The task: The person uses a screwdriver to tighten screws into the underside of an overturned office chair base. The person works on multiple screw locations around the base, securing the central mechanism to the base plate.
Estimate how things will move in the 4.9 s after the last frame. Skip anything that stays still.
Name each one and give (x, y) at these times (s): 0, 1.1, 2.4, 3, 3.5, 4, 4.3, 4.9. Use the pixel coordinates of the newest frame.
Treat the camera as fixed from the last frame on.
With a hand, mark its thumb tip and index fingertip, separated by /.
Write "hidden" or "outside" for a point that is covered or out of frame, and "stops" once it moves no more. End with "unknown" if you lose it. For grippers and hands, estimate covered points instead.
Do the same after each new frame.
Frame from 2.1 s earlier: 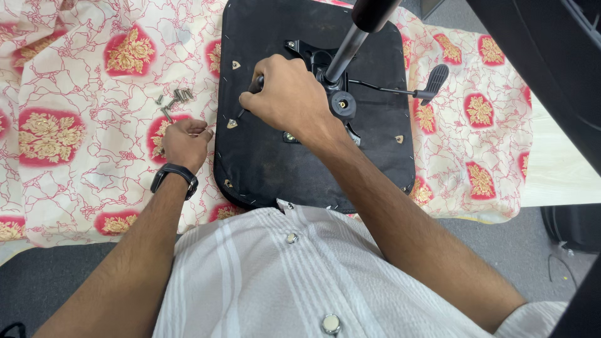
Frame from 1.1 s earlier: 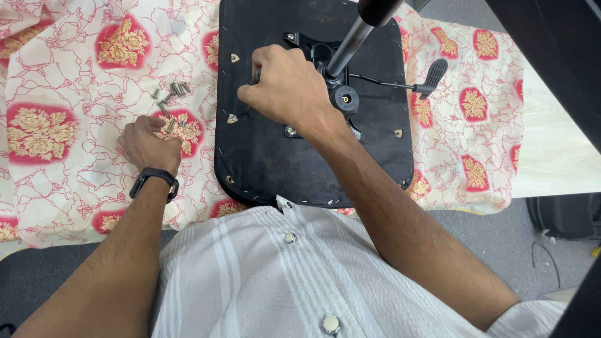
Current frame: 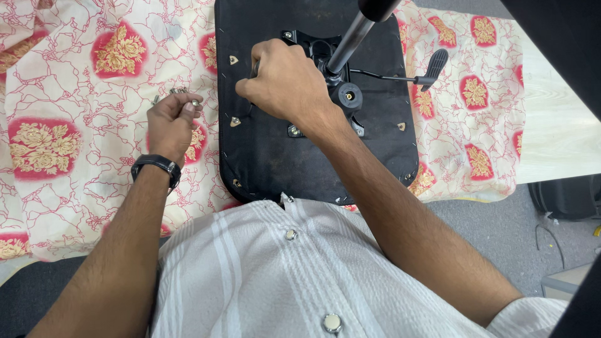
black-handled screwdriver: (254, 71) (269, 77) (272, 125) (265, 133) (251, 140) (248, 140) stops
small metal screw: (195, 103) (242, 124) (234, 173) (236, 176) stops
left hand: (193, 104)/(201, 98) (244, 129)/(244, 124) (232, 175)/(235, 165) (233, 181)/(234, 163) (232, 183)/(231, 154) (233, 184)/(232, 156) (234, 185)/(235, 158) (235, 185)/(235, 164)
right hand: (251, 89)/(262, 84) (266, 93)/(276, 87) (272, 132)/(284, 117) (264, 138)/(274, 127) (246, 147)/(255, 134) (244, 152)/(253, 140) (240, 155)/(246, 136) (231, 152)/(257, 137)

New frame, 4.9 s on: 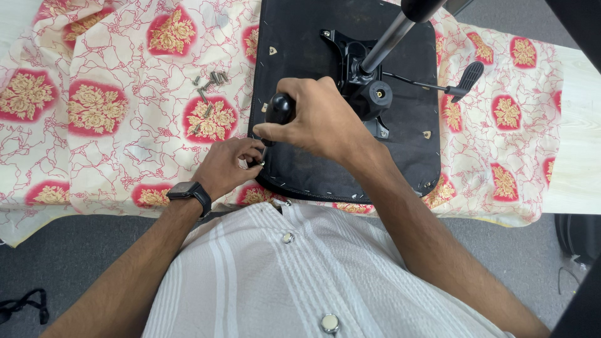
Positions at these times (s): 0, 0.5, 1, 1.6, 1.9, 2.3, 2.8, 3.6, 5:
black-handled screwdriver: (275, 122) (270, 126) (266, 126) (267, 125) (271, 130) (276, 135) (283, 126) (303, 100) (280, 132)
left hand: (258, 168)/(261, 148) (261, 167)/(262, 159) (261, 169)/(260, 160) (261, 171)/(261, 161) (261, 172)/(261, 164) (265, 178)/(264, 168) (267, 174)/(269, 160) (253, 165)/(256, 153) (255, 172)/(258, 160)
right hand: (261, 131)/(287, 120) (254, 139)/(285, 123) (267, 133)/(256, 103) (252, 129)/(277, 118) (265, 127)/(261, 109) (256, 131)/(287, 132) (263, 118)/(283, 117) (311, 73)/(319, 78) (277, 125)/(280, 116)

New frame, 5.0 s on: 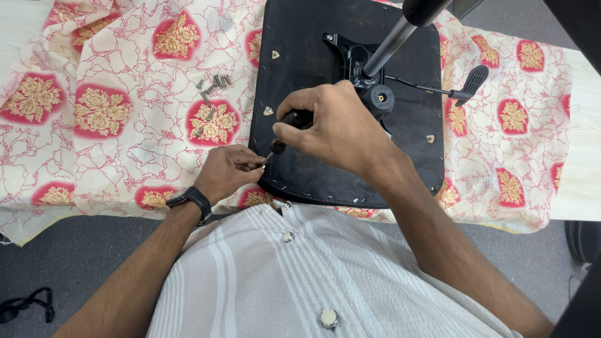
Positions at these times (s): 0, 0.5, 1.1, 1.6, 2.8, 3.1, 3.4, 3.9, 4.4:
black-handled screwdriver: (285, 134) (282, 136) (277, 134) (278, 132) (257, 134) (252, 148) (258, 148) (252, 140) (254, 141)
left hand: (260, 174)/(263, 163) (260, 173)/(264, 161) (260, 173)/(263, 163) (261, 172)/(263, 163) (261, 178)/(261, 170) (261, 179)/(261, 173) (259, 181)/(256, 174) (263, 181)/(260, 174) (262, 180)/(261, 172)
right hand: (282, 127)/(285, 118) (276, 128)/(278, 116) (265, 129)/(270, 116) (270, 145)/(266, 121) (248, 138)/(277, 128) (256, 153)/(252, 142) (245, 156)/(288, 157) (242, 144)/(275, 145) (250, 145)/(271, 143)

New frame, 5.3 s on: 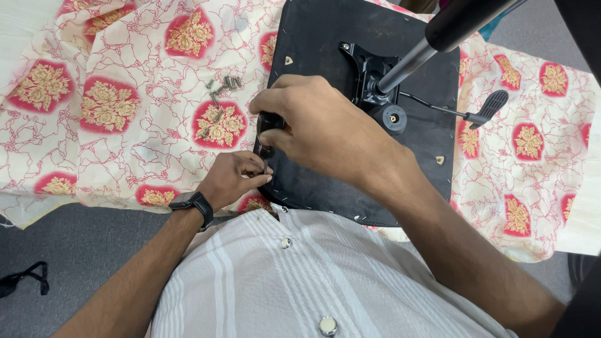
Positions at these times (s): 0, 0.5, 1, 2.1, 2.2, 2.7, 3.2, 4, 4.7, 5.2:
black-handled screwdriver: (269, 136) (269, 140) (273, 141) (273, 143) (271, 144) (277, 138) (275, 136) (278, 133) (279, 146) (279, 148)
left hand: (267, 179)/(267, 174) (266, 180)/(268, 171) (266, 179)/(268, 171) (267, 178)/(267, 171) (267, 177)/(267, 171) (274, 172)/(263, 164) (268, 169)/(267, 149) (276, 156)/(273, 153) (277, 165)/(283, 151) (277, 171)/(283, 155)
right hand: (254, 137)/(250, 104) (255, 149)/(273, 134) (260, 147)/(287, 139) (268, 150)/(261, 121) (269, 145)/(256, 125) (253, 140)/(293, 135) (266, 144)/(280, 117) (270, 146)/(267, 117) (274, 164)/(260, 129) (267, 170)/(257, 134)

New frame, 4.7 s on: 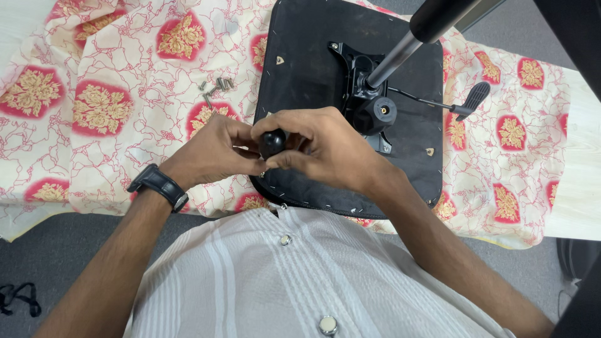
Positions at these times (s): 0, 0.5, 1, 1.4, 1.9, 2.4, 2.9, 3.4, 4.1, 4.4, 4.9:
black-handled screwdriver: (270, 147) (270, 149) (279, 150) (283, 142) (278, 142) (269, 138) (263, 144) (257, 156) (262, 146) (262, 138) (265, 136)
left hand: (269, 167)/(275, 153) (269, 172)/(275, 157) (270, 170)/(265, 160) (268, 170)/(271, 153) (263, 175)/(261, 164) (268, 178)/(260, 167) (268, 176)/(263, 163) (273, 173)/(263, 169) (269, 177)/(266, 161) (270, 174)/(273, 156) (263, 173)/(263, 165)
right hand: (267, 166)/(251, 131) (259, 172)/(248, 136) (259, 172)/(251, 138) (266, 158)/(268, 132) (251, 152)/(266, 136) (249, 158)/(277, 132) (252, 167)/(270, 141) (255, 177)/(253, 156) (254, 171)/(262, 149) (257, 160)/(257, 147) (255, 158)/(258, 141)

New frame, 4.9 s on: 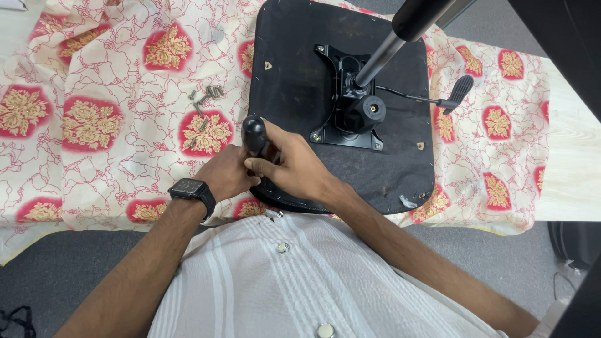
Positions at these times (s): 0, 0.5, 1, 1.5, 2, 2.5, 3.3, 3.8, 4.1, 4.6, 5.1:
black-handled screwdriver: (254, 142) (260, 149) (255, 155) (254, 157) (258, 155) (247, 158) (256, 140) (259, 136) (258, 145) (247, 151) (252, 148)
right hand: (246, 164)/(249, 147) (248, 171)/(252, 155) (245, 176)/(256, 156) (243, 183)/(259, 160) (244, 175)/(253, 154) (238, 179)/(248, 159) (248, 165)/(244, 145) (251, 162)/(250, 147) (248, 170)/(257, 152) (246, 170)/(245, 153) (246, 171)/(244, 151)

